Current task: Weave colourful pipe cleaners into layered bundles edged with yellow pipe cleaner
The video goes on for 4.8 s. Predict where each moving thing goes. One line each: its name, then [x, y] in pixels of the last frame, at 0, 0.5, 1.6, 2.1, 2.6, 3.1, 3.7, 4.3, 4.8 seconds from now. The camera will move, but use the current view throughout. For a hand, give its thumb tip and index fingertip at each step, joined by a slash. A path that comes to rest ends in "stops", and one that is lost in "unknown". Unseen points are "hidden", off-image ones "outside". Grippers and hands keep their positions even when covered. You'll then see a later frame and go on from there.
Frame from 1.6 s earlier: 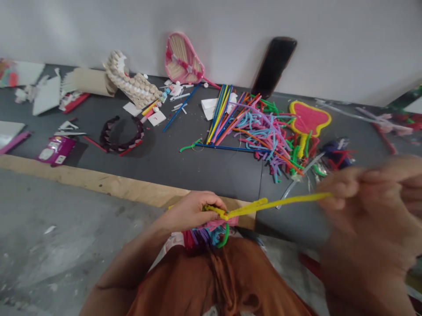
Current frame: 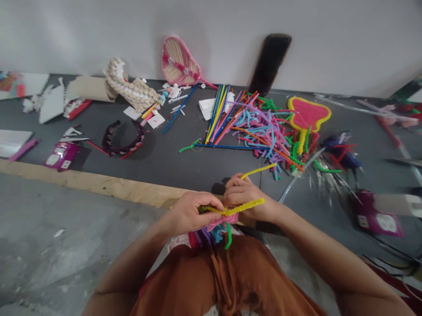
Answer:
woven multicolour pipe cleaner bundle with yellow edge: [210, 228] [210, 229] [196, 203] [201, 211] [203, 222] [206, 214] [192, 175] [187, 175] [184, 172]
long yellow pipe cleaner: [252, 173] [249, 177] [227, 152] [227, 146] [237, 157] [242, 146] [245, 210] [218, 198] [214, 184]
short green pipe cleaner piece: [229, 236] [229, 236] [219, 182] [233, 186] [245, 189] [245, 189] [230, 165] hidden hidden
left hand: [223, 216]/[224, 215] [218, 210]/[228, 209] [208, 173]/[209, 171] [214, 174]/[211, 167] [212, 187]/[217, 184] [207, 181]/[214, 177] [201, 204]/[211, 208] [200, 202]/[207, 204] [202, 198]/[203, 198]
right hand: [225, 205]/[226, 210] [218, 198]/[217, 202] [219, 181]/[219, 186] [239, 185]/[241, 192] [240, 272]/[225, 271] [238, 273]/[227, 269] [239, 170]/[237, 170] [214, 206]/[204, 197] [205, 189]/[202, 191]

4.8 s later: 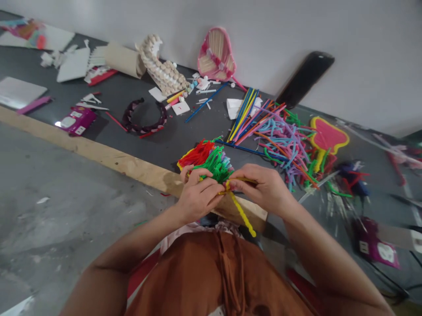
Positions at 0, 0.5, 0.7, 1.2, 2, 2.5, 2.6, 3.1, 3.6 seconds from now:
woven multicolour pipe cleaner bundle with yellow edge: [208, 163] [209, 157] [209, 156] [227, 152] [259, 202] [252, 229] [253, 227] stops
long yellow pipe cleaner: [243, 180] [226, 169] [226, 164] [257, 97] [322, 172] [297, 202] [307, 183] [265, 193] [268, 202]
left hand: [223, 192]/[223, 192] [221, 185]/[226, 190] [221, 185]/[222, 183] [224, 139]/[222, 137] [259, 172]/[253, 178] [263, 206]/[262, 202] [263, 210]/[264, 204] [267, 212]/[263, 202] [261, 205]/[263, 201]
right hand: [232, 183]/[228, 185] [219, 172]/[219, 179] [216, 170]/[218, 177] [274, 148]/[269, 140] [275, 182]/[271, 160] [311, 193]/[295, 183] [299, 191]/[286, 183] [276, 196]/[263, 188] [277, 202]/[263, 196]

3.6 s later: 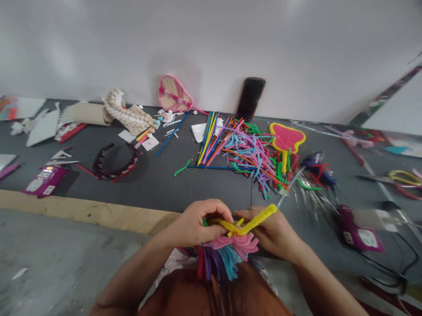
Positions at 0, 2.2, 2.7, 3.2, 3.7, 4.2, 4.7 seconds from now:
woven multicolour pipe cleaner bundle with yellow edge: [222, 255] [222, 256] [225, 251] [225, 260] [228, 246] [220, 236] [221, 231]
long yellow pipe cleaner: [239, 223] hidden hidden [308, 237] [255, 209] [248, 216] [269, 193]
left hand: [228, 231]/[229, 225] [243, 235]/[249, 233] [247, 232]/[245, 233] [250, 244]/[253, 247] [234, 225]/[237, 228] [227, 220]/[224, 213] [228, 214]/[225, 204]

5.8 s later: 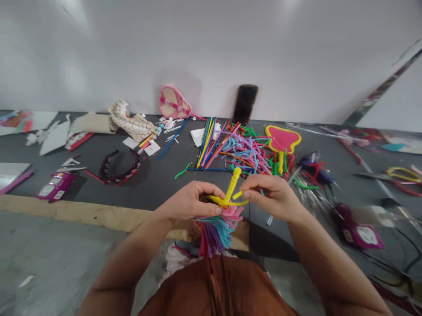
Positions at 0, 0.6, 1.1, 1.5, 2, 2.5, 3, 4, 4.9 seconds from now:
woven multicolour pipe cleaner bundle with yellow edge: [218, 228] [219, 232] [219, 232] [220, 236] [220, 238] [219, 236] [221, 235] [204, 203] [209, 208]
long yellow pipe cleaner: [243, 203] [239, 209] [240, 211] [251, 210] [244, 207] [231, 211] [247, 210] [216, 255] [238, 267]
left hand: [224, 215]/[225, 206] [228, 218]/[230, 210] [228, 216]/[228, 207] [229, 221]/[228, 217] [222, 225]/[224, 227] [221, 223]/[220, 222] [228, 221]/[226, 215] [188, 231]/[196, 218] [213, 240]/[215, 240]
right hand: [242, 193]/[240, 196] [237, 202]/[234, 208] [235, 204]/[234, 207] [250, 181]/[250, 185] [245, 180]/[244, 183] [229, 205]/[224, 212] [238, 194]/[239, 201] [232, 257]/[232, 264] [264, 281]/[260, 281]

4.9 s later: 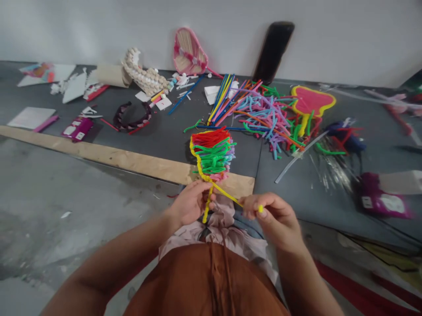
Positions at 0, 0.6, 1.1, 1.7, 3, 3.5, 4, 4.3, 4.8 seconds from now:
woven multicolour pipe cleaner bundle with yellow edge: [212, 155] [218, 157] [217, 162] [217, 160] [222, 163] [221, 158] [218, 160] [219, 160] [223, 164]
long yellow pipe cleaner: [234, 200] [245, 193] [240, 196] [237, 197] [240, 196] [221, 197] [219, 184] [210, 190] [230, 187]
left hand: [213, 185]/[215, 184] [221, 181]/[221, 185] [219, 187]/[219, 191] [217, 186]/[219, 191] [224, 193]/[223, 193] [218, 195]/[213, 185] [211, 190]/[213, 190] [214, 191]/[217, 197] [220, 190]/[221, 198]
right hand: [260, 212]/[256, 212] [269, 188]/[267, 187] [250, 194]/[246, 194] [249, 199]/[246, 199] [253, 188]/[250, 187] [222, 187]/[225, 190] [217, 188]/[216, 184] [214, 190]/[211, 189] [222, 202]/[221, 209]

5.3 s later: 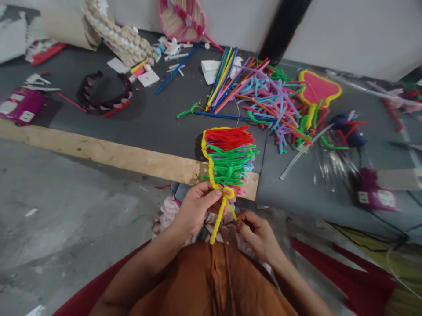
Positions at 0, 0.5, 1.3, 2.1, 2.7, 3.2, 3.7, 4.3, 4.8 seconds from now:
long yellow pipe cleaner: [232, 209] [228, 221] [224, 216] [224, 231] [237, 239] [238, 234] [229, 229] [237, 214] [228, 227]
left hand: [225, 191]/[225, 193] [227, 195]/[225, 193] [231, 194]/[227, 191] [229, 193]/[227, 197] [229, 197]/[225, 195] [231, 194]/[226, 195] [234, 199]/[230, 195] [232, 204]/[230, 196] [229, 201]/[230, 200]
right hand: [237, 221]/[239, 231] [252, 219]/[248, 213] [232, 206]/[227, 201] [232, 210]/[227, 212] [233, 208]/[227, 208] [241, 210]/[238, 205] [236, 205]/[232, 203] [247, 206]/[246, 207] [232, 210]/[226, 213]

